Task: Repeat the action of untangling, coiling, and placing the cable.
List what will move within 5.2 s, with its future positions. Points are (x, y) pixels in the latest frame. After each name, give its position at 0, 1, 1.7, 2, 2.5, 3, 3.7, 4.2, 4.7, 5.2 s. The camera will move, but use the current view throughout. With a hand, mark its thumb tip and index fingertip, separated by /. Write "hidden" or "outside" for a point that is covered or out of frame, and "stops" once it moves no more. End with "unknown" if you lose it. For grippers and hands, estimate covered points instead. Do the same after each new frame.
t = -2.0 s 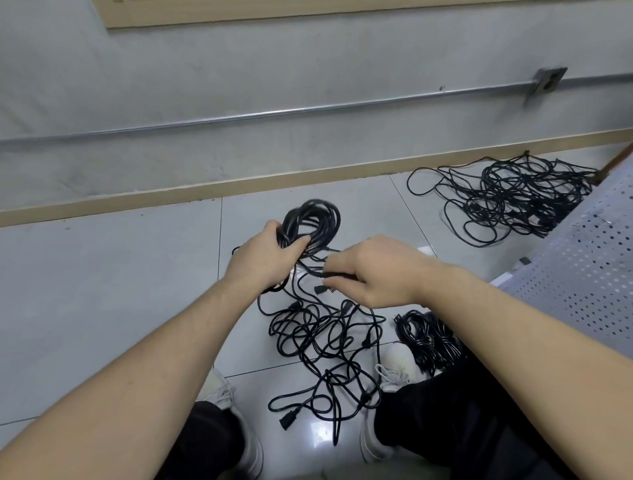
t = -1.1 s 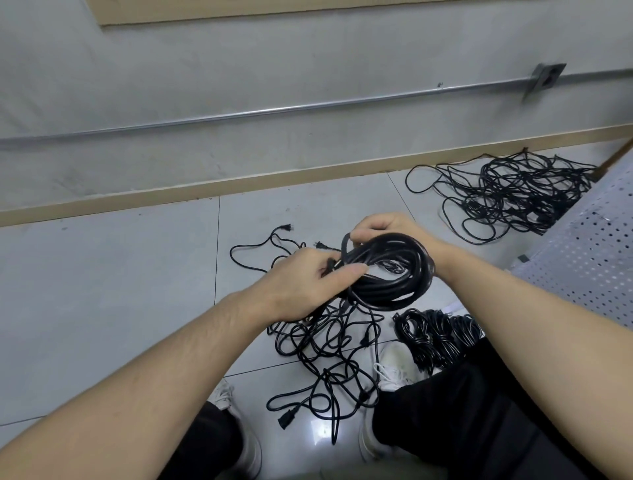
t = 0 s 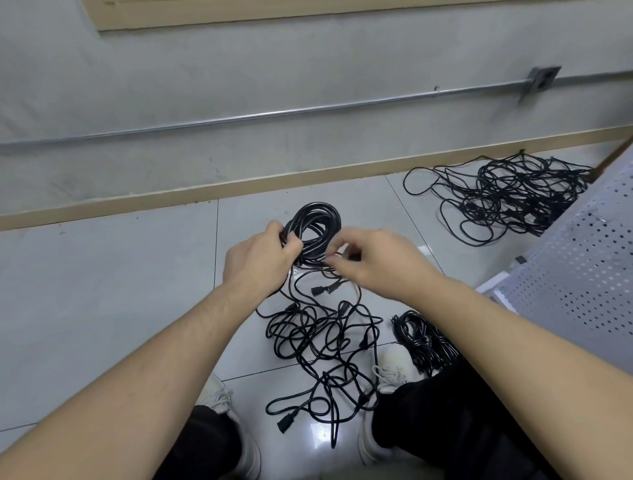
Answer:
thick black coiled power cable: (305, 245) (305, 249) (320, 250) (321, 254) (320, 256) (319, 252) (361, 242) (405, 245) (456, 324) (446, 333)
left hand: (289, 226)/(282, 236) (315, 248)/(311, 242) (328, 249)/(317, 242) (322, 245)/(329, 234) (339, 234)/(325, 230) (320, 238)/(320, 218) (383, 243)/(372, 248) (424, 236)/(414, 239) (472, 354)/(463, 338) (447, 344)/(440, 349)
right hand: (328, 256)/(327, 257) (305, 236)/(327, 243) (322, 233)/(329, 245) (320, 226)/(328, 225) (322, 214)/(326, 214) (319, 202)/(325, 206) (377, 173)/(361, 186) (405, 214)/(402, 222) (454, 317)/(457, 310) (447, 336)/(453, 324)

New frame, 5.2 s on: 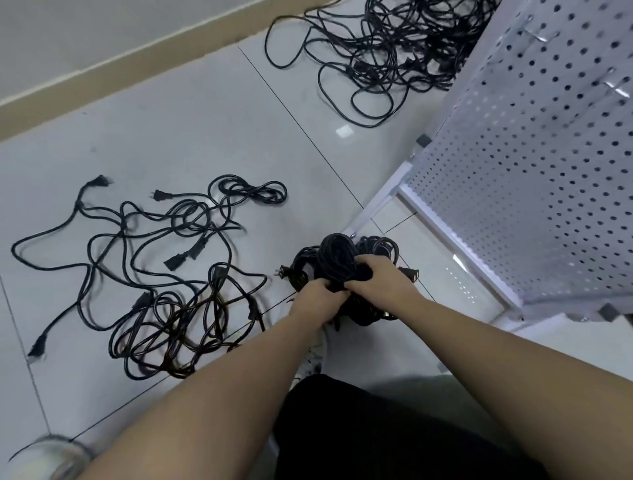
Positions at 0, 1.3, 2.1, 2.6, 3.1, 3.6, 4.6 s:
thick black coiled power cable: (344, 272) (283, 309) stops
black power cable with plug: hidden (217, 356) (103, 335) outside outside hidden hidden
left hand: (347, 288)/(341, 296) (205, 355)/(210, 350) (118, 343)/(134, 310) outside outside unknown
right hand: (343, 283)/(352, 257) (254, 336)/(236, 327) (89, 308)/(103, 323) unknown

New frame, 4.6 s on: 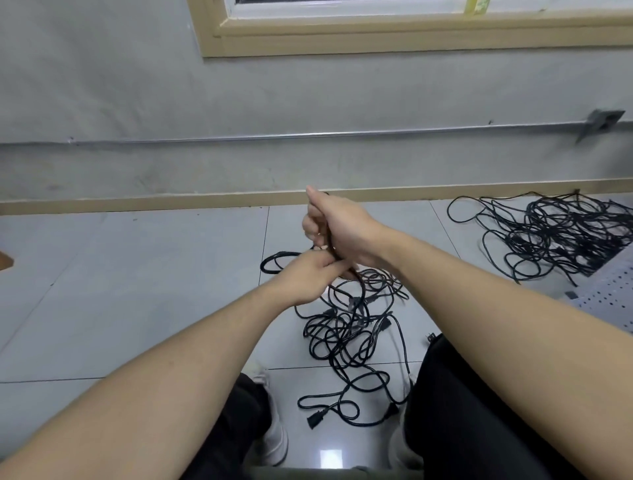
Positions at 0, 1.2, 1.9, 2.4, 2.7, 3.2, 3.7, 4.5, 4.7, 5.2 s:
black power cable with plug: (326, 259) (256, 235) (307, 249) (289, 248) (289, 249) (345, 230) (351, 227) (380, 245) (389, 243) (392, 238)
left hand: (352, 258)/(355, 274) (210, 188)/(240, 196) (320, 268)/(325, 286) (242, 211)/(250, 218) (254, 208)/(243, 208) (311, 203)/(304, 234) (356, 246)/(353, 250) (391, 234)/(394, 245) (402, 245)/(402, 250) (399, 244)/(390, 254)
right hand: (304, 186)/(318, 217) (278, 276)/(284, 281) (288, 204)/(281, 220) (321, 282)/(333, 301) (317, 260)/(330, 278) (350, 261)/(375, 266) (366, 209)/(378, 228) (396, 180)/(390, 193) (410, 182)/(399, 195) (429, 182)/(400, 198)

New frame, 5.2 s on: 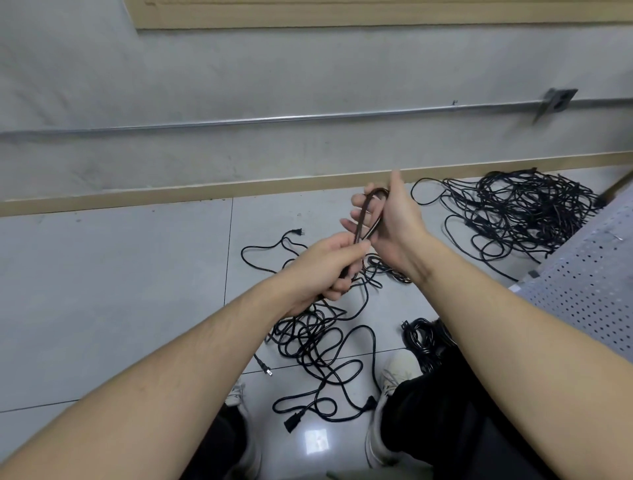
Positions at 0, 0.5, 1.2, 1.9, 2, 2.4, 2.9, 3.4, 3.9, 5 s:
black power cable with plug: (358, 236) (314, 212) (271, 207) (326, 229) (332, 232) (340, 227) (349, 224) (364, 234) (374, 236) (297, 194)
left hand: (365, 243)/(356, 255) (315, 192)/(332, 201) (273, 193)/(291, 199) (349, 219)/(336, 225) (365, 243)/(345, 235) (345, 230)/(336, 254) (352, 222)/(344, 255) (383, 242)/(369, 265) (392, 277)/(371, 269) (315, 192)/(321, 186)
right hand: (395, 171)/(365, 191) (296, 301)/(296, 291) (336, 278)/(361, 290) (370, 203)/(367, 217) (366, 202)/(377, 217) (369, 220)/(388, 234) (393, 197)/(402, 217) (390, 180)/(396, 200) (399, 180)/(415, 206) (328, 269)/(319, 281)

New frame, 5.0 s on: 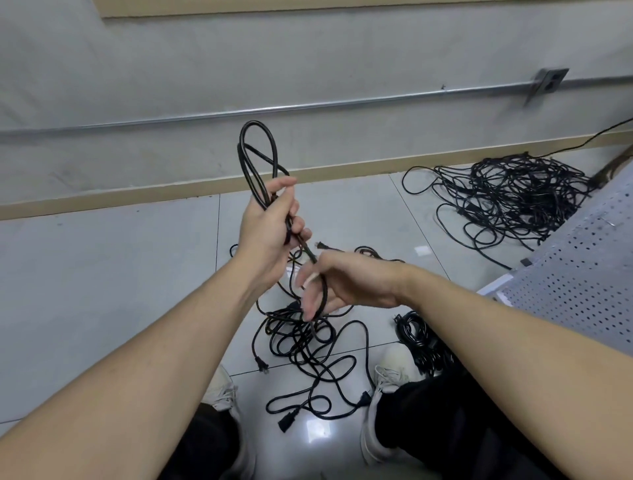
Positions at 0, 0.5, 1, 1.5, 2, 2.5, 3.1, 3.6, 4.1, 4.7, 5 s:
black power cable with plug: (272, 193) (242, 192) (299, 205) (334, 237) (347, 232) (343, 227) (358, 234) (331, 211) (283, 186) (263, 184) (290, 196)
left hand: (292, 190)/(298, 183) (266, 182)/(268, 181) (304, 188)/(316, 223) (340, 252)/(339, 264) (337, 246)/(341, 271) (352, 234)/(359, 264) (373, 249)/(379, 269) (347, 219)/(359, 233) (303, 187)/(316, 193) (282, 188)/(294, 195) (304, 197)/(303, 225)
right hand: (309, 271)/(300, 284) (321, 282)/(335, 282) (351, 217)/(349, 233) (344, 201)/(359, 223) (375, 187)/(393, 208) (355, 177)/(366, 203) (380, 165)/(384, 183) (372, 173)/(335, 209) (311, 278)/(334, 284) (322, 260)/(328, 275) (318, 247)/(325, 257)

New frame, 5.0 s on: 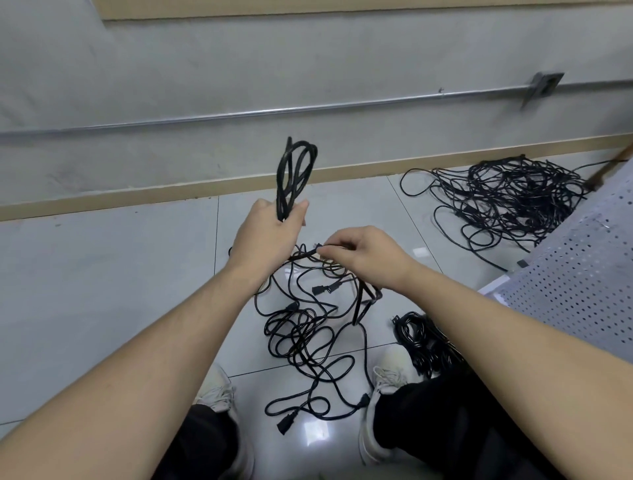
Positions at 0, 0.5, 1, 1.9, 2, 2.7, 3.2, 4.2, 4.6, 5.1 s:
black power cable with plug: (290, 198) (333, 219) (288, 196) (278, 190) (279, 186) (286, 202) (321, 213) (351, 224) (355, 228) (276, 196)
left hand: (303, 199)/(302, 226) (359, 248)/(323, 258) (309, 194)/(294, 221) (293, 199)/(282, 221) (299, 198)/(287, 216) (312, 217)/(294, 228) (325, 223)/(300, 253) (370, 254)/(347, 252) (378, 271)/(389, 257) (307, 212)/(313, 188)
right hand: (317, 248)/(324, 258) (343, 222)/(365, 230) (342, 244)/(332, 247) (394, 203)/(390, 219) (380, 230)/(378, 240) (369, 194)/(358, 184) (384, 180)/(367, 192) (384, 160)/(394, 197) (390, 162)/(393, 200) (318, 250)/(313, 288)

